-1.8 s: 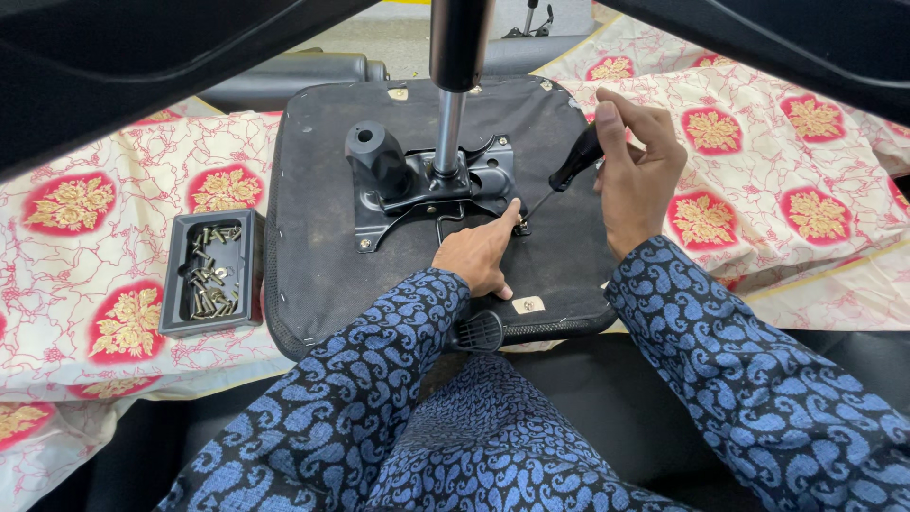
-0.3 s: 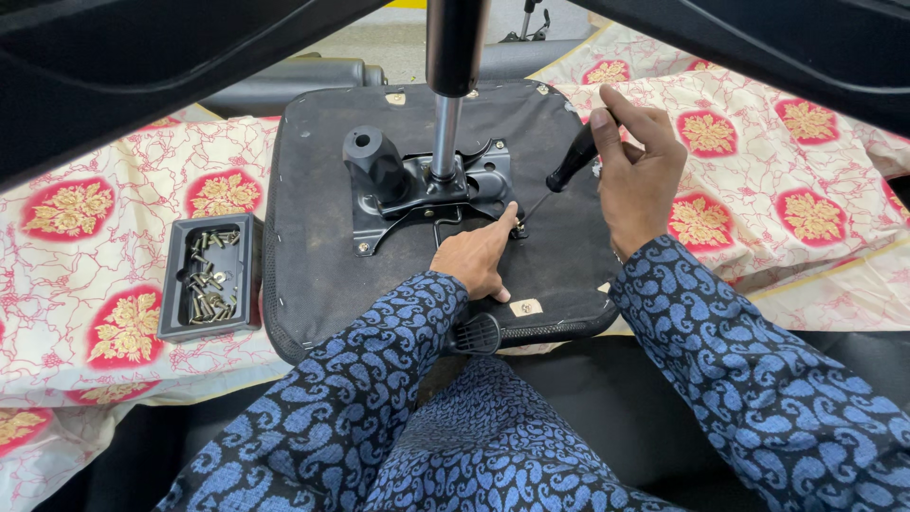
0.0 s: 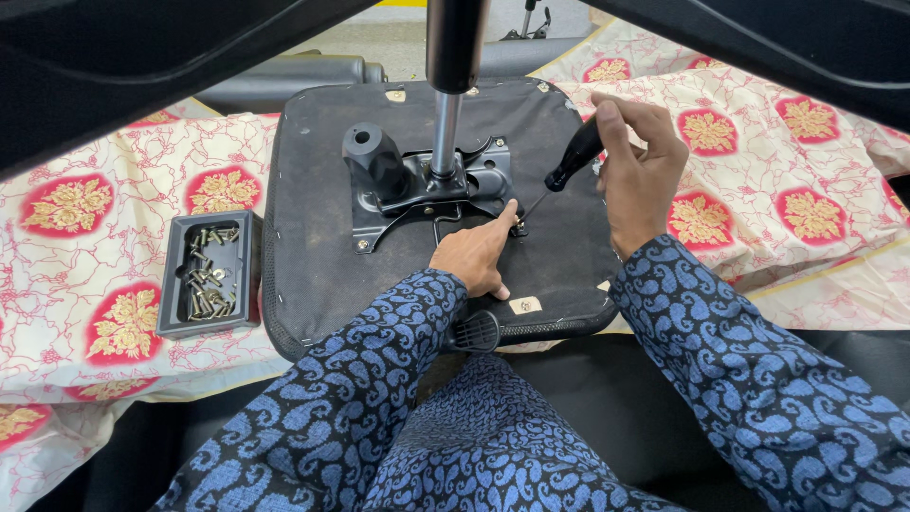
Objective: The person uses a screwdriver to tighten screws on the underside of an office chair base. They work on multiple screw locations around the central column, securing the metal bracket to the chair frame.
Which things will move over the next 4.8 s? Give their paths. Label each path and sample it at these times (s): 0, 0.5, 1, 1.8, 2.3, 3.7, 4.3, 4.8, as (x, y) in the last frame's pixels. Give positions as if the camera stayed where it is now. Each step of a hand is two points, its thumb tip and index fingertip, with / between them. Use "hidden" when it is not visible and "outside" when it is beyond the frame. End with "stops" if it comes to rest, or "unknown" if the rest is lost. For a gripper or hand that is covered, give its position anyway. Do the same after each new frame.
right hand: (605, 113)/(596, 109) (615, 119)/(601, 92) (594, 110)/(594, 89) (612, 119)/(604, 86) (595, 109)/(599, 86) (608, 114)/(608, 86) (611, 113)/(603, 84) (591, 109)/(591, 88)

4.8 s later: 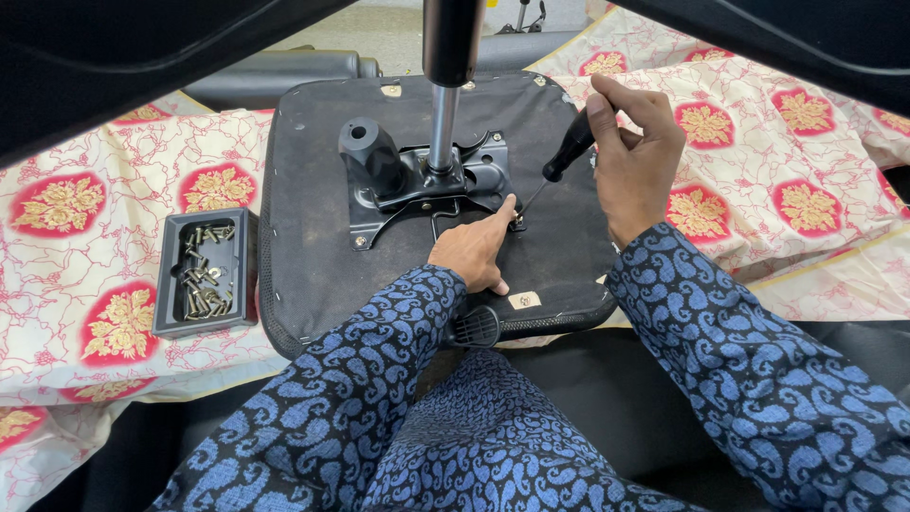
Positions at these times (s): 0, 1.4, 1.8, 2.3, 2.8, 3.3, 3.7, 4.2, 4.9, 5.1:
right hand: (592, 101)/(592, 79) (594, 106)/(601, 89) (598, 103)/(595, 96) (619, 113)/(600, 92) (613, 109)/(609, 84) (598, 110)/(598, 96) (598, 103)/(594, 103) (604, 108)/(593, 92) (594, 99)/(594, 99) (595, 105)/(595, 91)

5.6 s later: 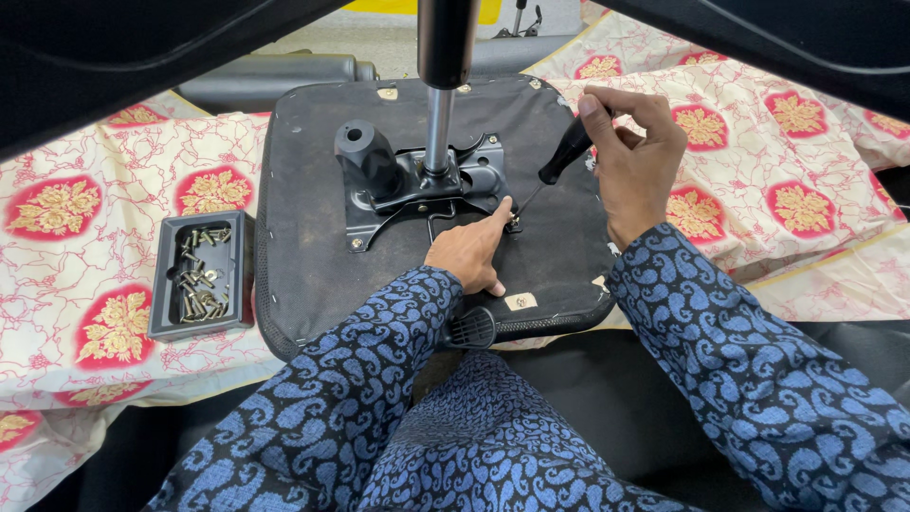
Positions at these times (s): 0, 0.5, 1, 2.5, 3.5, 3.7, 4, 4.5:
right hand: (585, 101)/(586, 97) (598, 102)/(591, 95) (611, 103)/(601, 77) (595, 99)/(595, 98) (610, 105)/(609, 75) (610, 108)/(598, 90) (603, 107)/(605, 85) (591, 99)/(593, 88)

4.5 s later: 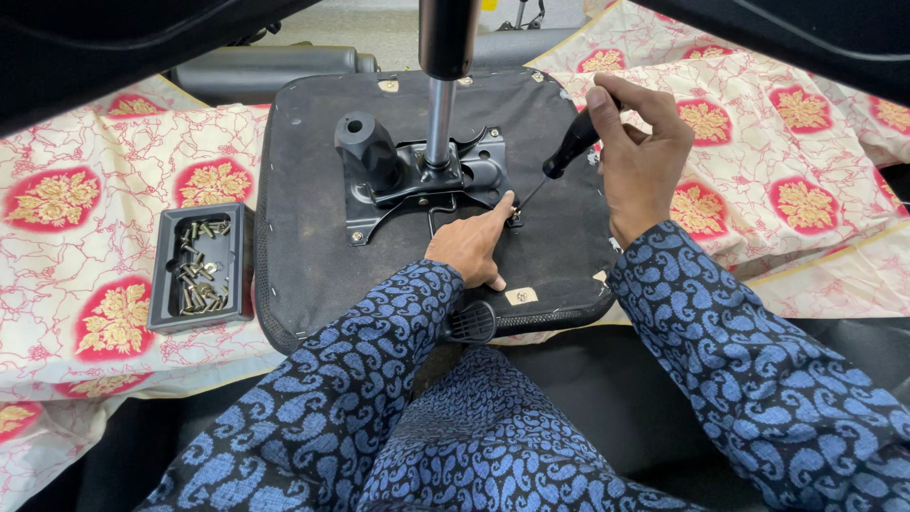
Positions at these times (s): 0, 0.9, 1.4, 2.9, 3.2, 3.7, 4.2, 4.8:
right hand: (594, 91)/(596, 80) (604, 104)/(593, 81) (611, 104)/(602, 74) (590, 90)/(591, 82) (606, 94)/(601, 68) stops

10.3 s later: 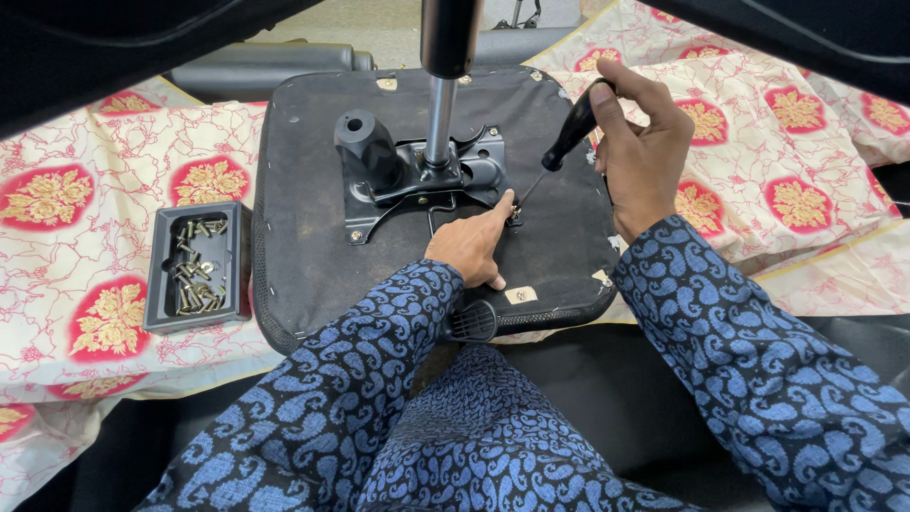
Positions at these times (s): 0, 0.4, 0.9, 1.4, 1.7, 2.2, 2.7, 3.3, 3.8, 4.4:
black-handled screwdriver: (562, 149) (560, 151) (564, 152) (564, 149) (565, 153) (567, 152) (565, 154) (565, 154) (574, 152) (629, 147)
right hand: (598, 94)/(600, 68) (594, 94)/(598, 77) (597, 94)/(603, 84) (609, 96)/(610, 65) (595, 95)/(603, 80) (607, 93)/(604, 84) (610, 97)/(606, 87) (608, 98)/(609, 84) (627, 104)/(626, 69) (702, 152)/(691, 149)

